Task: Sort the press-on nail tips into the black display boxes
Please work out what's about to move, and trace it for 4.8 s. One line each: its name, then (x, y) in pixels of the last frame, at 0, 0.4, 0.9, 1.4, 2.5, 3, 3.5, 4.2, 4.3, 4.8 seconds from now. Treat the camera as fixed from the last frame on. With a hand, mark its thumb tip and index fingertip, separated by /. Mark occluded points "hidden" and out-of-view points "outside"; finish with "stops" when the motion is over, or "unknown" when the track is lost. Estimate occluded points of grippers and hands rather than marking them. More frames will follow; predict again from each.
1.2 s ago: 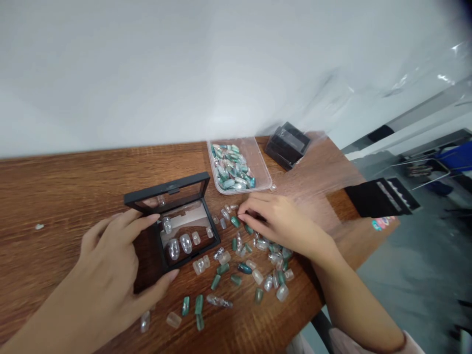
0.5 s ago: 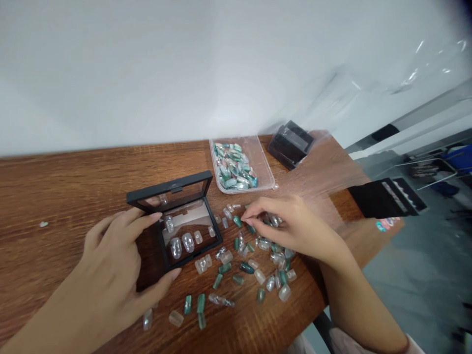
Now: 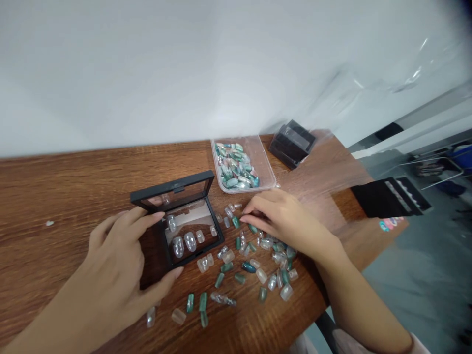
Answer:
small clear pinkish nail tip: hidden hidden hidden (232, 233) (209, 241) (210, 241) (209, 236) stops
left hand: (171, 262)/(164, 225) (171, 260)/(164, 223) (171, 262)/(164, 229) (172, 263)/(170, 230) (179, 268)/(173, 229) (177, 267)/(172, 229) (176, 268)/(173, 234) (171, 265)/(168, 236) (171, 266)/(167, 237) (168, 268)/(160, 247)
right hand: (243, 219)/(250, 218) (252, 220)/(244, 220) (248, 219)/(242, 212) (235, 237)/(232, 232) (213, 244)/(209, 239) (214, 245)/(209, 238) (255, 215)/(248, 213) (271, 212)/(267, 208) (269, 213)/(265, 209) (274, 199)/(275, 201)

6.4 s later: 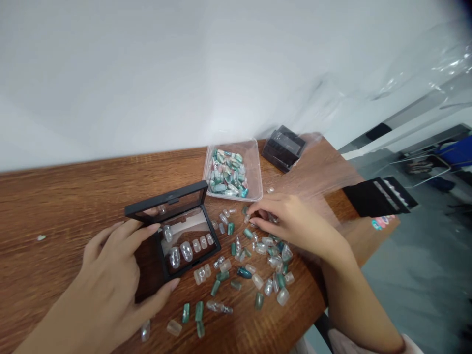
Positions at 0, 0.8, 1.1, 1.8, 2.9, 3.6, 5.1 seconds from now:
small silver glitter nail tip: (247, 218) (243, 220) (245, 222) (247, 224) (225, 241) (191, 226) (197, 224)
left hand: (166, 275)/(155, 248) (166, 273)/(158, 239) (167, 271)/(160, 237) (165, 273)/(164, 237) (175, 275)/(166, 230) stops
right hand: (254, 220)/(250, 221) (248, 224)/(240, 222) (249, 228)/(246, 225) (254, 230)/(249, 228) (233, 247)/(224, 244) (198, 231)/(195, 227) (206, 226)/(201, 217)

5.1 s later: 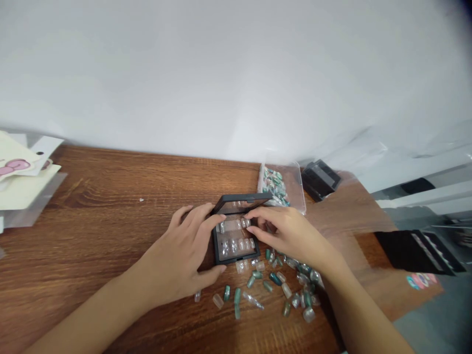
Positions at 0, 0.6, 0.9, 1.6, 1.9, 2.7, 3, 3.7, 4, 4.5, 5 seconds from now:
left hand: (220, 261)/(221, 220) (220, 260)/(222, 221) (220, 261)/(222, 220) (220, 261)/(222, 220) (221, 261)/(222, 220) (220, 261)/(223, 220) (221, 261)/(222, 220) (221, 260)/(223, 220) (222, 261)/(222, 220) (217, 254)/(218, 218) (214, 251)/(218, 219)
right hand: (251, 227)/(246, 219) (252, 228)/(246, 219) (253, 227)/(248, 222) (249, 229)/(245, 219) (244, 230)/(240, 219) (247, 227)/(242, 218) (246, 229)/(242, 221) (250, 226)/(248, 220) (255, 227)/(250, 218) (306, 214)/(305, 217) (273, 232)/(266, 225)

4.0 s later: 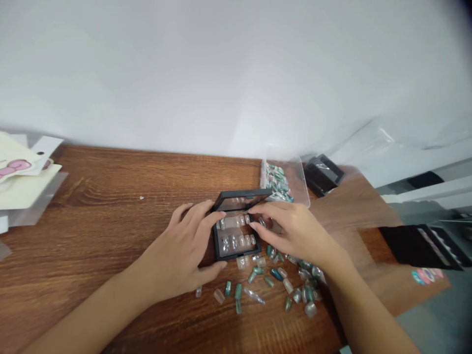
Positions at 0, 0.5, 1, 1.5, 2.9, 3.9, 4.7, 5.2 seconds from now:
black display box with window lid: (237, 228) (237, 228) (237, 228) (237, 228) (238, 231) (239, 226) (236, 220) (234, 218)
clear glitter nail tip: hidden (263, 222) (263, 222) (262, 226) (234, 229) (237, 221) hidden hidden
left hand: (222, 257)/(223, 217) (218, 250)/(219, 215) (215, 248)/(219, 216) (215, 250)/(219, 216) (226, 267)/(222, 220) (224, 259)/(220, 215) (214, 243)/(215, 199) (213, 245)/(214, 206)
right hand: (255, 223)/(251, 214) (307, 210)/(306, 213) (274, 229)/(267, 221) (268, 228)/(262, 223) (240, 233)/(234, 225) (286, 212)/(283, 193) (268, 221)/(259, 210) (259, 233)/(253, 230)

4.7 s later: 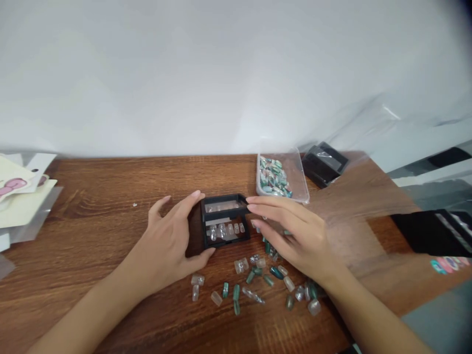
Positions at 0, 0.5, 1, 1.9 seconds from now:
left hand: (210, 245)/(207, 200) (210, 246)/(207, 208) (213, 251)/(208, 216) (209, 247)/(206, 208)
right hand: (260, 220)/(247, 210) (251, 233)/(245, 230) (245, 241)/(242, 243) (243, 240)/(243, 243)

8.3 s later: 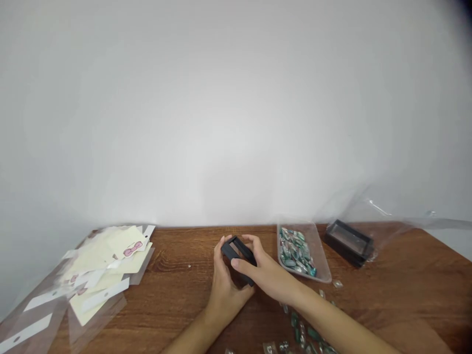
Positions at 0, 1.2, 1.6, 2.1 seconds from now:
left hand: (253, 276)/(223, 240) (233, 254)/(234, 241) (233, 256)/(232, 241) (234, 258)/(232, 242)
right hand: (233, 259)/(240, 238) (242, 266)/(244, 236) (241, 268)/(245, 241) (243, 271)/(246, 246)

